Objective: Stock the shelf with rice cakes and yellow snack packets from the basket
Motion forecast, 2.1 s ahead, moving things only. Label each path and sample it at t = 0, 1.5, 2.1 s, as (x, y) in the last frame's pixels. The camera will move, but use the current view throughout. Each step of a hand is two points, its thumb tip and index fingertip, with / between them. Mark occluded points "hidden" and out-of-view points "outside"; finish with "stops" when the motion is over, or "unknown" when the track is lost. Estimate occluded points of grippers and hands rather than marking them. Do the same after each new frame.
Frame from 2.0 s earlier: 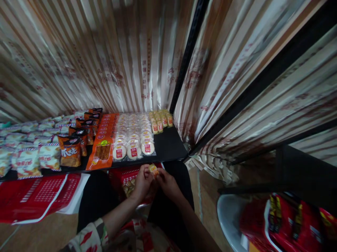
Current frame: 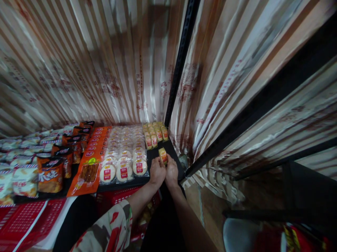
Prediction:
small yellow snack packet: (163, 155) (160, 139) (160, 138)
left hand: (161, 162)/(162, 159) (162, 148)/(159, 143) (162, 147)/(159, 144)
right hand: (165, 163)/(166, 155) (162, 145)/(163, 139) (163, 145)/(162, 142)

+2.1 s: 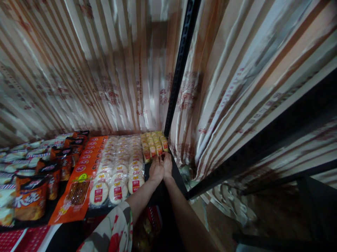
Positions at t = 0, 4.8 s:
right hand: (162, 158)/(161, 154) (124, 235)/(120, 236)

